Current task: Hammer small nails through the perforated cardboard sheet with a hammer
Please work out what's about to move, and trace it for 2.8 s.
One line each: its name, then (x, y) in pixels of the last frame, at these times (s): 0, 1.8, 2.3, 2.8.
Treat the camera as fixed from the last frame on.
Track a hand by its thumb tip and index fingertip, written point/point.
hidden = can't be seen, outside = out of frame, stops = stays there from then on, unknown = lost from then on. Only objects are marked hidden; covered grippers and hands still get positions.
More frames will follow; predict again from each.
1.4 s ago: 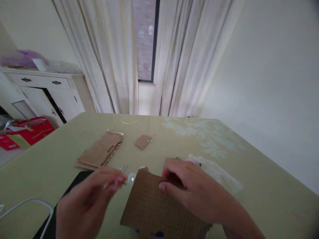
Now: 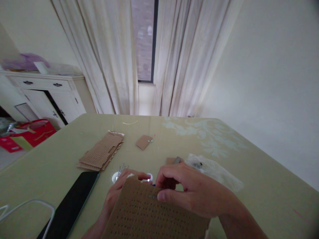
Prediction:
perforated cardboard sheet: (152, 216) (152, 216) (151, 215) (150, 209)
right hand: (158, 199)/(160, 195) (156, 196)/(161, 192) (156, 196)/(161, 192) (157, 185)/(163, 186)

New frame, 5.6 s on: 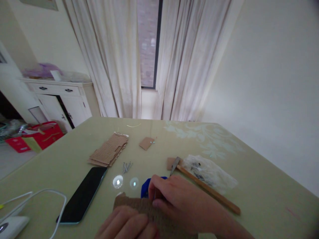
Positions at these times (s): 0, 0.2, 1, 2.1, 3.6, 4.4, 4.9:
perforated cardboard sheet: (150, 214) (153, 215) (168, 206) (160, 200) (148, 206) stops
small steel nail: hidden (129, 210) hidden hidden (107, 193) stops
right hand: (157, 204)/(154, 202) (168, 185)/(162, 182) (191, 209)/(189, 194) (182, 180)/(176, 180) unknown

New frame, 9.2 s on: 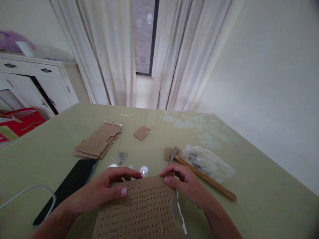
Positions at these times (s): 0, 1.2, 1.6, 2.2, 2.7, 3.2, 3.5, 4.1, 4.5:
perforated cardboard sheet: (140, 210) (137, 222) (137, 222) (137, 222) (137, 222) (137, 222) (143, 221) (145, 217) (145, 216)
small steel nail: hidden hidden hidden (117, 155) (144, 176) stops
left hand: (130, 186)/(138, 176) (115, 160)/(118, 157) (116, 157)/(118, 156) (120, 151)/(122, 143) (144, 174)/(143, 177) (146, 174)/(145, 179) (146, 175)/(145, 178) (142, 174)/(144, 177) (143, 176)/(146, 176)
right hand: (164, 179)/(161, 176) (182, 158)/(183, 157) (179, 162)/(179, 158) (179, 161)/(178, 158) (179, 161)/(178, 158) (177, 156)/(175, 156) (157, 189)/(159, 172) (158, 190)/(158, 174) (180, 159)/(181, 155)

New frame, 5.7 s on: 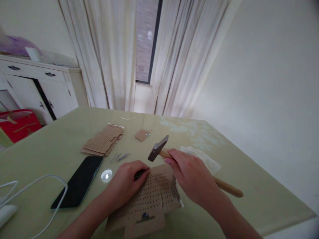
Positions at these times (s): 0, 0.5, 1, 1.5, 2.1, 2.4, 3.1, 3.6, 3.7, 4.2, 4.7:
wooden-handled hammer: (192, 169) (192, 173) (193, 169) (186, 176) (183, 162) (183, 164) (185, 167) stops
small steel nail: (149, 170) (148, 170) hidden hidden (147, 175) stops
small steel nail: hidden hidden hidden hidden hidden hidden hidden (131, 148) (138, 154) (149, 173) (151, 174)
left hand: (148, 170)/(151, 174) (146, 172)/(148, 175) (150, 181)/(148, 174) (150, 183)/(143, 177) (148, 176)/(145, 178) (148, 175)/(146, 179) (124, 158)/(120, 157) (132, 150)/(130, 152) (143, 150)/(142, 149) (150, 167)/(151, 170) (151, 170)/(154, 173)
right hand: (165, 158)/(166, 163) (175, 161)/(175, 166) (167, 160)/(168, 164) (161, 168)/(163, 172) (170, 149)/(171, 157) (171, 153)/(170, 157) stops

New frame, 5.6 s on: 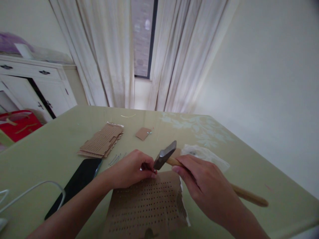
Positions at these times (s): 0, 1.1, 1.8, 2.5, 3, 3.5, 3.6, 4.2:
wooden-handled hammer: (204, 175) (199, 181) (197, 165) stops
small steel nail: (156, 173) hidden (152, 178) (152, 178) (152, 178) (152, 178) hidden hidden
small steel nail: hidden hidden hidden hidden hidden (150, 155) (157, 163) (157, 171)
left hand: (156, 175)/(155, 178) (156, 191)/(153, 179) (124, 156)/(125, 160) (124, 159)/(125, 159) (127, 156)/(129, 159) (150, 154)/(150, 155) (158, 163)/(156, 166) (157, 173)/(157, 174)
right hand: (173, 167)/(176, 174) (171, 173)/(169, 177) (182, 151)/(181, 153) (181, 151)/(179, 154) (179, 152)/(178, 155) stops

